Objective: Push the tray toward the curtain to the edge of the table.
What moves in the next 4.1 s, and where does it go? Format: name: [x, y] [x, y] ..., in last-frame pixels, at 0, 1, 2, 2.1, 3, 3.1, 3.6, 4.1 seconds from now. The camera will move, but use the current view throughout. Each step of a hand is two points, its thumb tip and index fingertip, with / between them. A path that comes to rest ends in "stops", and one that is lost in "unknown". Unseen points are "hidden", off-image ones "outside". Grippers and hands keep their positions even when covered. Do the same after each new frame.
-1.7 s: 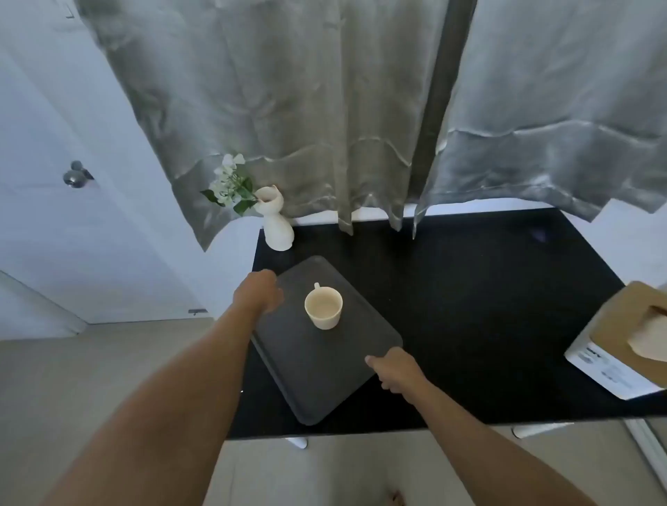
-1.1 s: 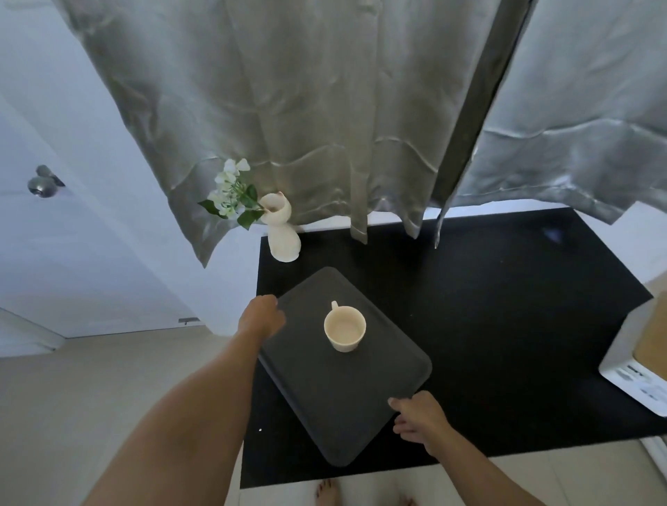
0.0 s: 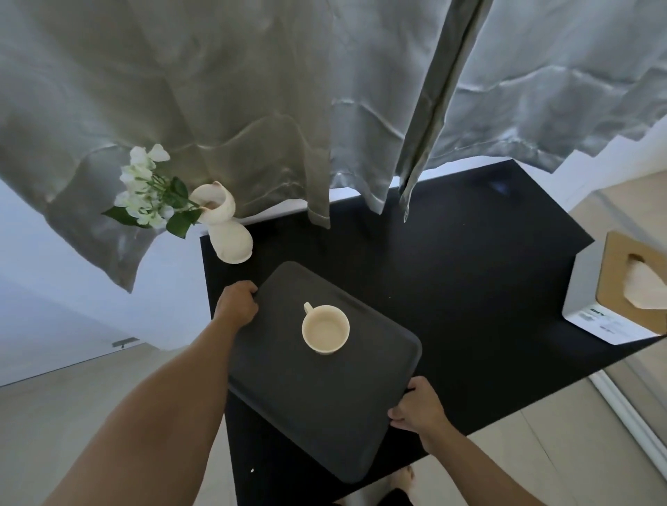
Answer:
dark gray tray with cream cup: [321, 365] [364, 312] [365, 265] [366, 261] [354, 248] stops
left hand: [250, 304]/[259, 294] [267, 322]/[277, 311] [290, 278]/[289, 269] [292, 273]/[289, 263] [284, 259]/[281, 250] [283, 257]/[283, 249] [285, 256]/[285, 248] [287, 246]/[276, 237]
right hand: [392, 415]/[397, 388] [452, 302]/[445, 278] [432, 246]/[423, 233] [431, 243]/[422, 229] [416, 231]/[409, 216] [416, 230]/[408, 216] [416, 229]/[408, 216] [413, 225]/[412, 210]

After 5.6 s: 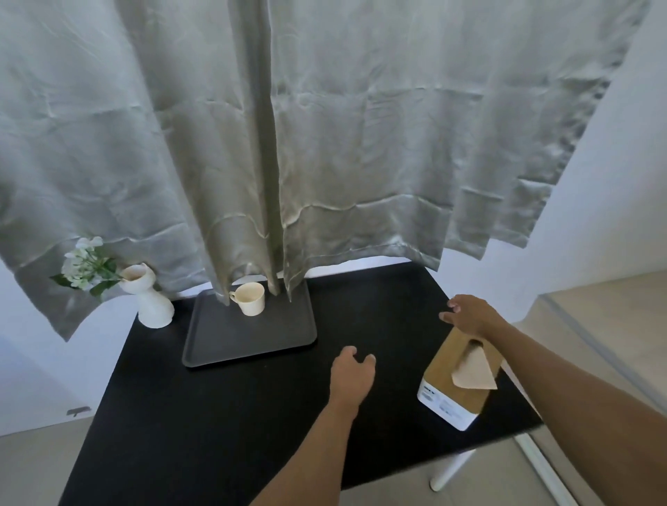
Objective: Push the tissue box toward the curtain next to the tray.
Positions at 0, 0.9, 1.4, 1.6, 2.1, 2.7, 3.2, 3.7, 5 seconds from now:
white tissue box with wooden lid: [462, 370] [474, 364] [469, 362] [456, 360] [397, 329] [354, 290] [349, 273] [341, 264] [339, 261]
left hand: [370, 354]/[351, 343] [448, 382]/[413, 380] [451, 388]/[413, 378] [431, 385]/[398, 371] [362, 350]/[340, 332] [322, 298]/[310, 285] [320, 281]/[312, 272] [317, 270]/[317, 260] [311, 264]/[311, 259]
right hand: [441, 313]/[449, 305] [477, 331]/[473, 327] [475, 333]/[470, 322] [470, 334]/[462, 323] [422, 314]/[415, 299] [385, 285]/[386, 271] [376, 268]/[377, 258] [367, 259]/[367, 252] [364, 258]/[370, 251]

